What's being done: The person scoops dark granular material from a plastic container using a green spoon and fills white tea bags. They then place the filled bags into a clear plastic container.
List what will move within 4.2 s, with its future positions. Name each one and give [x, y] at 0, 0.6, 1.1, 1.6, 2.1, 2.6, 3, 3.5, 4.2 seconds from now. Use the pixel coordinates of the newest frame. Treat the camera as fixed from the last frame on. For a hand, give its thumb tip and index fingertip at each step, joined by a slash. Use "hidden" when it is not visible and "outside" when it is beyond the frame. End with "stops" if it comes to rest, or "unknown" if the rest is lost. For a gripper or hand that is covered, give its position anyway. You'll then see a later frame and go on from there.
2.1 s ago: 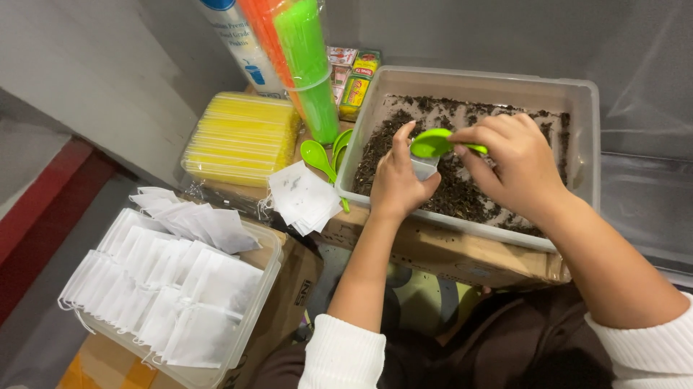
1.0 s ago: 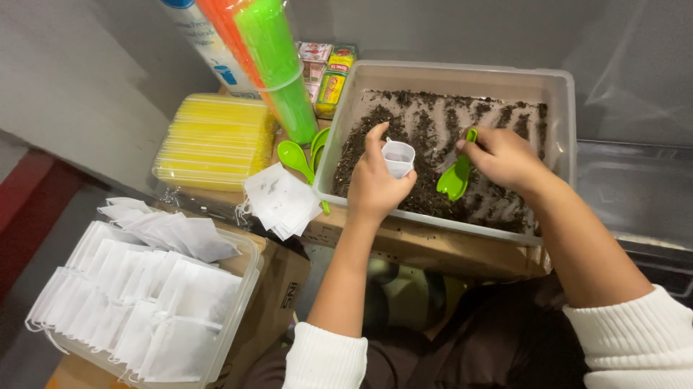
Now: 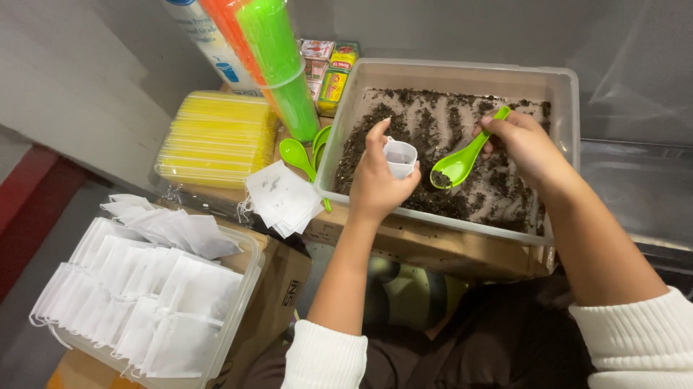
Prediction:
green plastic spoon: [466, 157] [430, 131] [508, 177] [513, 219] [499, 212] stops
white drawstring tea bag: [400, 159] [401, 167] [399, 160] [410, 160] [410, 154] [414, 135] [408, 147] [404, 159] [407, 141]
left hand: [416, 169]/[387, 123] [417, 170]/[390, 121] [421, 159]/[397, 159] [392, 155]/[408, 135] [409, 168]/[388, 113] [416, 166]/[368, 110] [401, 153]/[375, 114] [385, 146]/[364, 116] [390, 149]/[350, 116]
right hand: [485, 120]/[476, 134] [442, 140]/[437, 128] [525, 172]/[522, 171] [541, 226]/[554, 233] [424, 159]/[422, 155] [427, 130]/[428, 131] [415, 156]/[414, 145] [414, 148]/[412, 148] [417, 148]/[421, 142]

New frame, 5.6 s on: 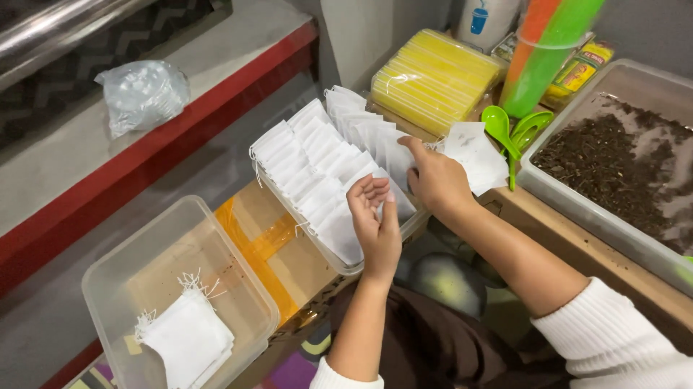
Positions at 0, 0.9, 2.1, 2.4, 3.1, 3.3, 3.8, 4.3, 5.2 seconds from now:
white drawstring tea bag: [474, 155] [474, 155] [474, 155] [471, 154] [469, 140] [505, 130] outside outside [685, 139]
left hand: [388, 196]/[371, 178] [390, 197]/[371, 179] [396, 195]/[379, 178] [402, 195]/[392, 182] [416, 197]/[415, 187] [471, 189]/[473, 183] [683, 169]/outside [659, 165]/[673, 109] [669, 122]/[668, 127]
right hand: [413, 174]/[403, 143] [424, 166]/[420, 158] [480, 133]/[485, 115] [472, 129]/[474, 127] [481, 124]/[478, 119] [539, 110]/[537, 108] outside outside outside

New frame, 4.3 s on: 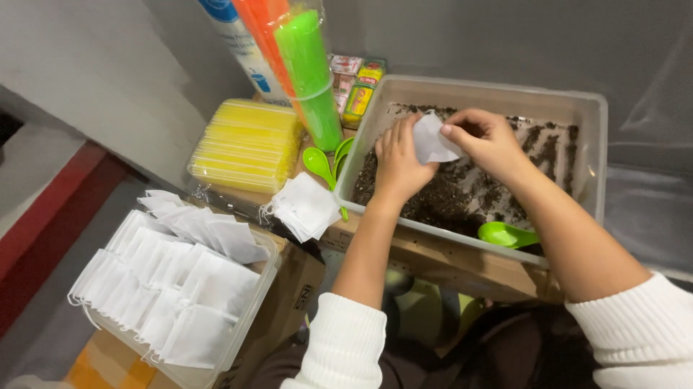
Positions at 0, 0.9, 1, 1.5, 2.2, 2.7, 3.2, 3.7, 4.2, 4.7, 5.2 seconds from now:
green plastic spoon: [515, 237] [515, 237] [515, 237] [515, 237] [515, 237] [515, 237] [519, 241] [504, 214] [509, 207] [512, 202] [510, 191]
white drawstring tea bag: [435, 139] [428, 146] [430, 141] [433, 148] [432, 144] [418, 141] [424, 143] [427, 146] [425, 147] [436, 151] [443, 166]
left hand: [435, 162]/[419, 117] [413, 132]/[419, 134] [414, 133]/[418, 135] [422, 132]/[418, 134] [429, 169]/[428, 121] [428, 158]/[407, 117] [431, 156]/[408, 115] [434, 157]/[414, 116] [436, 157]/[415, 117] [443, 166]/[426, 118] [451, 185]/[437, 129]
right hand: [441, 129]/[442, 125] [444, 145]/[437, 135] [442, 147]/[439, 126] [449, 133]/[447, 132] [432, 162]/[426, 153] [441, 151]/[424, 135] [540, 252]/[556, 250] [514, 209]/[510, 210] [527, 175]/[527, 200] [538, 167]/[529, 191] [548, 159]/[526, 177]

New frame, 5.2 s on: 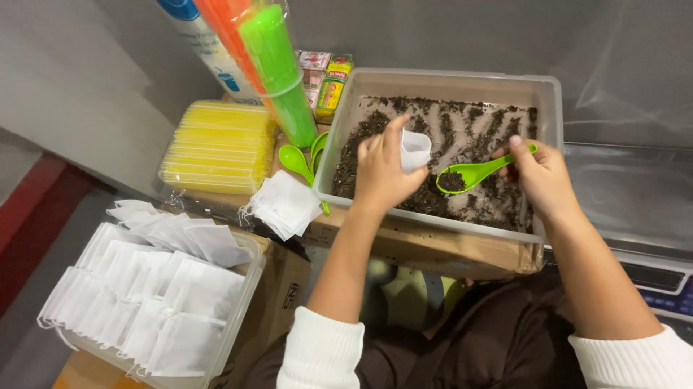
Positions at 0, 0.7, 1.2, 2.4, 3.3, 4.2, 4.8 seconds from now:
green plastic spoon: [481, 172] [443, 122] [425, 131] [411, 137] [440, 130] [464, 104] [460, 174]
white drawstring tea bag: [415, 150] [401, 156] [399, 159] [397, 160] [383, 152] stops
left hand: [426, 170]/[407, 117] [413, 170]/[387, 124] [410, 171]/[381, 121] [405, 169]/[372, 122] [394, 162]/[355, 120] [391, 167]/[356, 125] [394, 164]/[360, 127]
right hand: [513, 138]/[494, 158] [482, 77]/[466, 103] [453, 104]/[441, 117] [435, 137]/[428, 134] [449, 110]/[454, 114] [491, 122]/[486, 105] [507, 183]/[479, 166]

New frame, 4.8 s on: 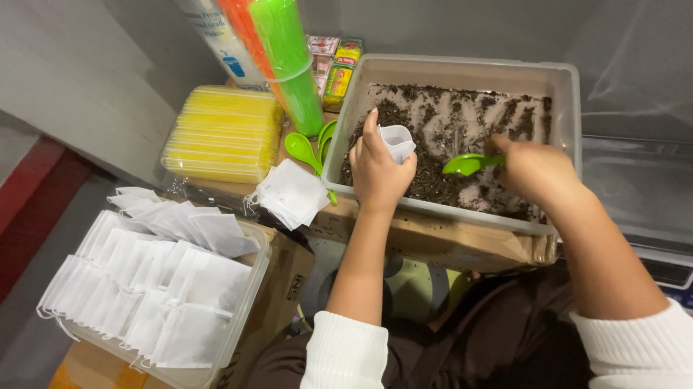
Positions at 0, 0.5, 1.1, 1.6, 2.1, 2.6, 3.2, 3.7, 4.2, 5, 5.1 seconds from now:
green plastic spoon: [476, 163] [483, 202] [477, 201] [468, 196] [473, 162] [424, 140] [387, 162] [524, 190] [502, 198] [504, 180] [502, 179]
white drawstring tea bag: [397, 143] [403, 145] [404, 145] [405, 146] [411, 149] [413, 158] [411, 157] stops
left hand: [407, 153]/[374, 114] [413, 155]/[384, 115] [414, 155]/[384, 116] [415, 155]/[384, 115] [421, 163]/[393, 115] [427, 169]/[398, 114] [425, 165]/[394, 115] [419, 166]/[397, 123] [420, 166]/[397, 123] [420, 157]/[392, 122] [425, 160]/[396, 122]
right hand: [523, 174]/[493, 157] [504, 197]/[501, 194] [510, 192]/[499, 190] [514, 182]/[500, 181] [530, 130]/[513, 141] [491, 92]/[473, 112] [452, 158]/[447, 152] [522, 162]/[532, 169] [500, 164]/[498, 181] [539, 140]/[522, 159] [536, 141]/[520, 159]

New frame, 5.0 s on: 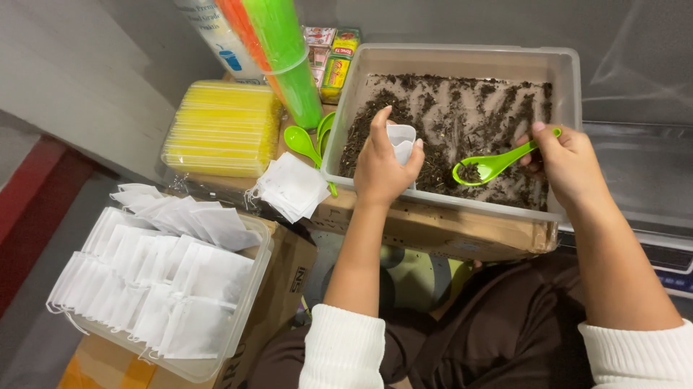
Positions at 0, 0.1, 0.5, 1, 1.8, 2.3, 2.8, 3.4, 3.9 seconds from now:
green plastic spoon: [498, 163] [496, 162] [492, 151] [423, 108] [446, 109] [479, 192] [474, 204] stops
white drawstring tea bag: [402, 144] [405, 145] [411, 145] [412, 150] [411, 146] [404, 160] [402, 155] [404, 151] [410, 152]
left hand: [417, 145]/[389, 110] [423, 148]/[393, 110] [427, 158]/[400, 106] [425, 158]/[399, 105] [427, 158]/[398, 108] [393, 152]/[399, 144] [385, 154]/[403, 128] [394, 143]/[390, 113] [389, 141]/[391, 136]
right hand: [537, 124]/[521, 145] [534, 125]/[519, 144] [535, 116]/[517, 134] [466, 80]/[454, 96] [490, 115]/[484, 113] [498, 195]/[505, 200] [448, 172]/[457, 159] [422, 141]/[425, 134] [446, 125]/[448, 115]

